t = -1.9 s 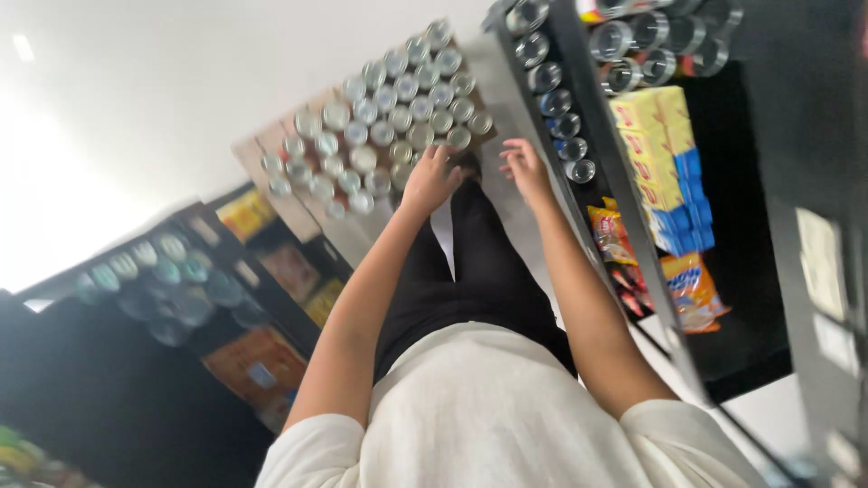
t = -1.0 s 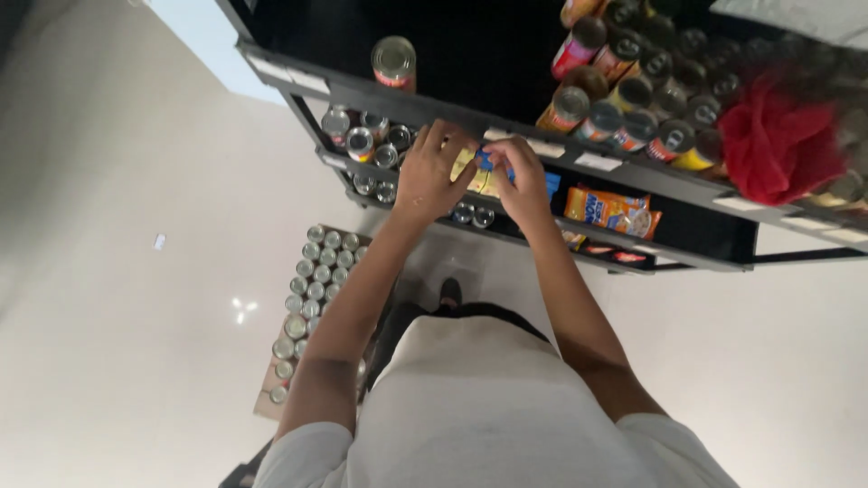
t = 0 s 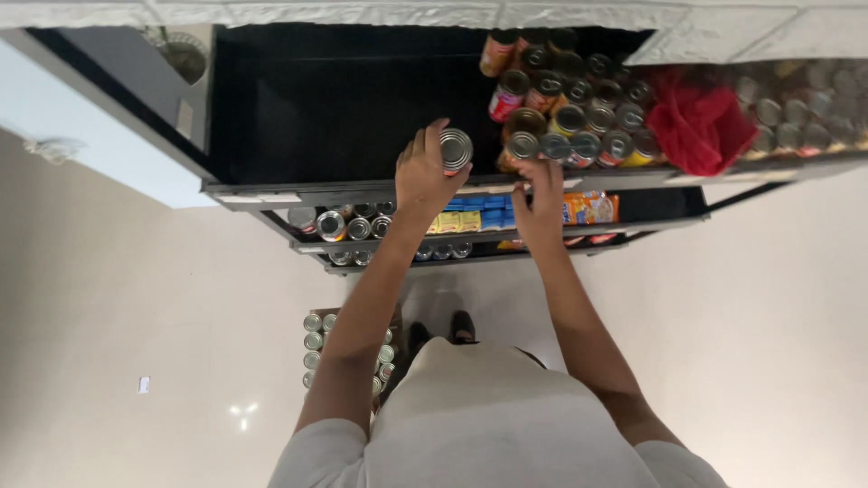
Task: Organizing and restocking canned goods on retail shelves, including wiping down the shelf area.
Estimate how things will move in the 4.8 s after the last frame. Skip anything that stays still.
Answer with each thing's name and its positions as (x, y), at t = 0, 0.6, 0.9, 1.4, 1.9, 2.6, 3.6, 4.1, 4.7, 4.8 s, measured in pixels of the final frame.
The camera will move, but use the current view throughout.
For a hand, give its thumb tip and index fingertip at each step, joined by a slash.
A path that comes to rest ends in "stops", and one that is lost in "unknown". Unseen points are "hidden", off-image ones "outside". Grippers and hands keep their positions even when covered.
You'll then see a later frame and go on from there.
orange-label can: (454, 149) (499, 149) (494, 150) (485, 151) (477, 151) hidden (455, 139) (379, 392) outside outside
yellow-orange label can: (519, 150) (519, 150) (522, 148) (527, 150) (524, 148) (519, 144) (483, 153) (351, 373) outside outside
teal-label can: (553, 149) (553, 149) (553, 149) (553, 149) (547, 149) (571, 140) (535, 131) (394, 282) (390, 380) (389, 384)
teal-label can: (582, 149) hidden hidden hidden hidden hidden hidden hidden (409, 383) (408, 388)
small yellow and red can: (567, 121) (567, 121) hidden hidden hidden hidden (560, 199) (452, 298) (429, 385) (424, 391)
left hand: (468, 167)/(444, 119) (520, 179)/(507, 132) (540, 174)/(526, 129) (552, 168)/(535, 131) (558, 165)/(536, 136) (534, 163)/(514, 132) (505, 163)/(480, 134) (353, 373)/(332, 394) outside outside
right hand: (518, 186)/(512, 165) (527, 161)/(554, 127) (547, 122)/(573, 104) (549, 118)/(559, 105) (547, 109)/(559, 92) (570, 160)/(578, 120) (530, 161)/(554, 124) (417, 284)/(405, 255) (398, 375)/(402, 371) (395, 379)/(401, 375)

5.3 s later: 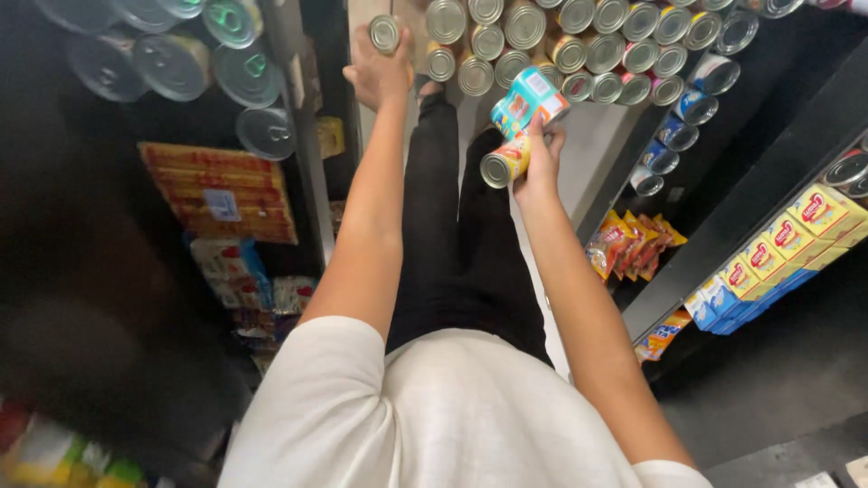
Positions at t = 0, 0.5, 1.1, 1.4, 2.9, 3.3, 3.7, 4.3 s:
yellow-orange label can: (385, 34) (422, 11) (435, 11) (451, 17) hidden hidden hidden hidden
teal-label can: (540, 94) (536, 71) (529, 65) (515, 56) (506, 72) (385, 59) (402, 15) hidden
teal-label can: (513, 118) (512, 94) (507, 91) (496, 81) (497, 95) (415, 69) (404, 63) (395, 37)
small yellow and red can: (506, 163) (503, 143) (498, 140) (486, 132) (492, 146) (430, 142) (490, 55) outside
left hand: (409, 33)/(366, 26) (438, 14)/(402, 4) (436, 9)/outside (444, 21)/outside (452, 87)/(461, 90) (385, 66)/(393, 64) (413, 8)/(407, 31) outside
right hand: (542, 121)/(543, 127) (538, 97)/(545, 108) (529, 92)/(538, 98) (509, 84)/(528, 83) (502, 102)/(530, 90) (416, 109)/(416, 68) (517, 30)/(512, 35) outside

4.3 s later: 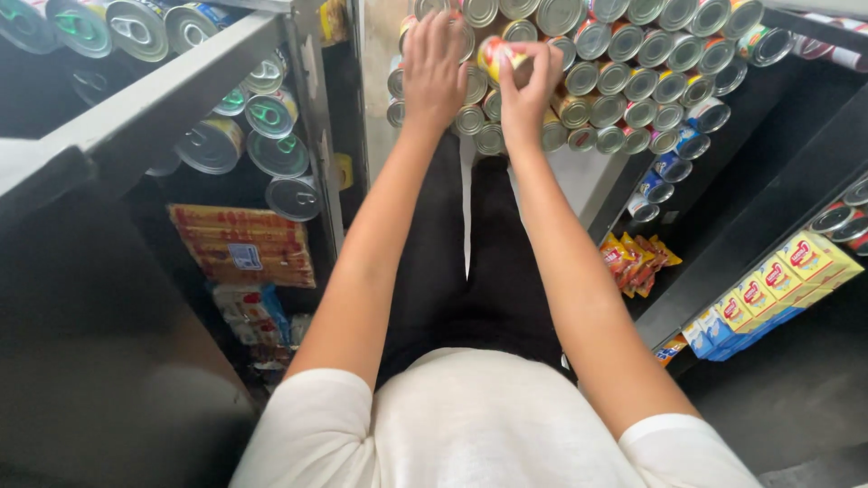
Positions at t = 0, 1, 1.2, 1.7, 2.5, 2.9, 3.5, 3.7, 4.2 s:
small yellow and red can: (503, 60) (483, 36) hidden hidden hidden hidden hidden hidden hidden
left hand: (464, 64)/(457, 15) (460, 53)/outside (460, 60)/(463, 7) (508, 167)/(524, 140) outside outside outside outside outside
right hand: (501, 64)/(512, 52) (471, 58)/(474, 15) (477, 72)/(482, 37) (570, 174)/(594, 151) (744, 484)/(764, 487) outside outside outside outside

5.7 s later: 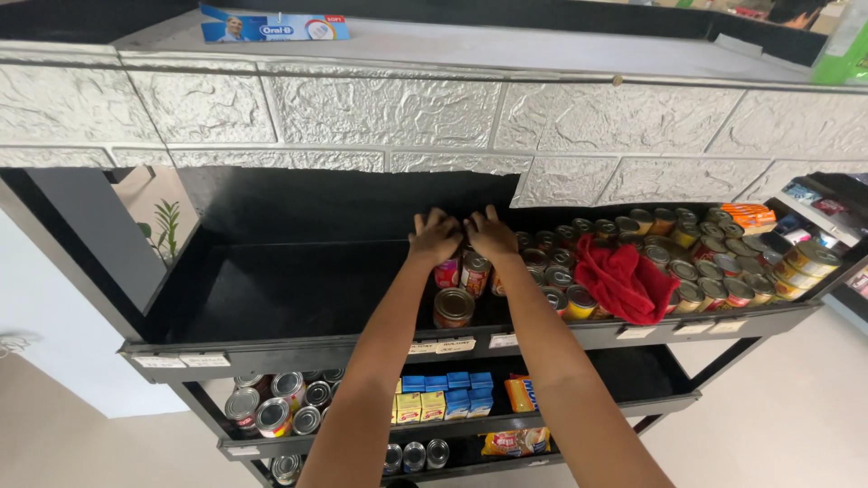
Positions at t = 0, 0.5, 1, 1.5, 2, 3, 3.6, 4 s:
pink-label can: (448, 271) (448, 271) (448, 271) (448, 271) (448, 271) (448, 271) (448, 271) (415, 304)
left hand: (463, 234)/(458, 226) (449, 244)/(440, 232) (446, 251)/(436, 232) (441, 261)/(424, 247) (422, 268)/(410, 261) (392, 299)/(354, 297) (396, 294)/(347, 291) (393, 286)/(347, 295)
right hand: (466, 221)/(471, 218) (453, 235)/(467, 222) (449, 246)/(455, 246) (442, 262)/(448, 256) (440, 284)/(435, 268) (417, 278)/(414, 276) (426, 298)/(404, 286) (436, 312)/(409, 301)

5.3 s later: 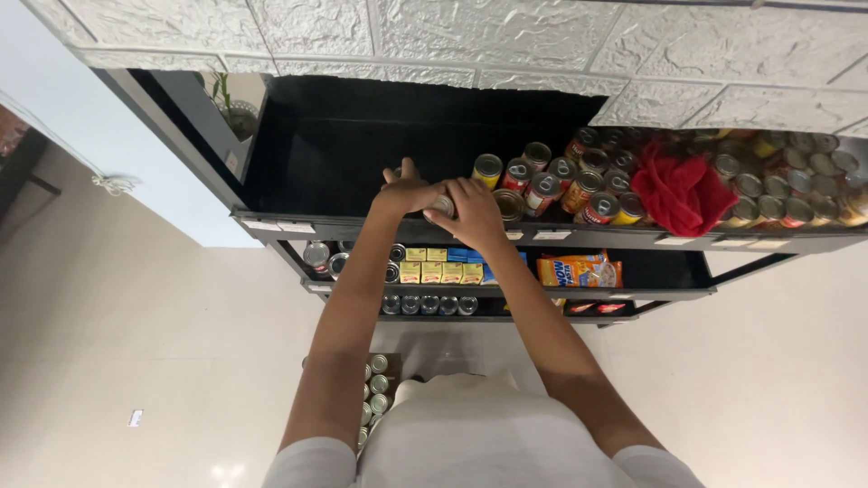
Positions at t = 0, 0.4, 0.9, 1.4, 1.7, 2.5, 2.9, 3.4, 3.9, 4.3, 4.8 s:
left hand: (451, 189)/(419, 177) (442, 181)/(421, 188) (441, 191)/(441, 174) (460, 213)/(448, 183) (474, 221)/(465, 178) (474, 210)/(457, 187) stops
right hand: (425, 215)/(443, 190) (437, 197)/(452, 193) (492, 200)/(505, 184) (484, 214)/(489, 190) (485, 211)/(488, 189) (507, 185)/(520, 158) (497, 181)/(528, 163) (484, 191)/(493, 146) (481, 184)/(487, 156) (479, 185)/(466, 153) (482, 185)/(466, 152)

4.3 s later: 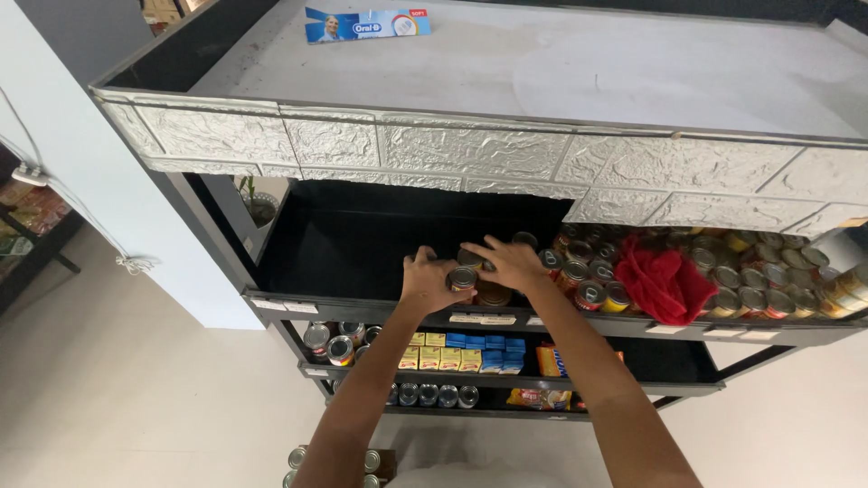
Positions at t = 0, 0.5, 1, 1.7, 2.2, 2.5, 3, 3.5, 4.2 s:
orange and red can: (426, 255) (426, 256) (423, 258) (431, 327) outside outside outside hidden hidden
pink-label can: (462, 281) (460, 281) (461, 283) (429, 307) outside outside outside outside outside
tall yellow can: (469, 258) (469, 259) (473, 258) (478, 272) (375, 436) outside outside outside outside
red and white can: hidden hidden hidden (513, 310) (426, 453) outside outside outside outside
left hand: (471, 293)/(454, 274) (471, 293)/(452, 275) (472, 292)/(455, 273) (433, 314)/(406, 300) outside outside outside outside outside
right hand: (476, 272)/(464, 244) (479, 273)/(464, 243) (483, 274)/(471, 248) (480, 290)/(492, 255) (388, 448)/(376, 409) outside/(350, 479) outside outside outside

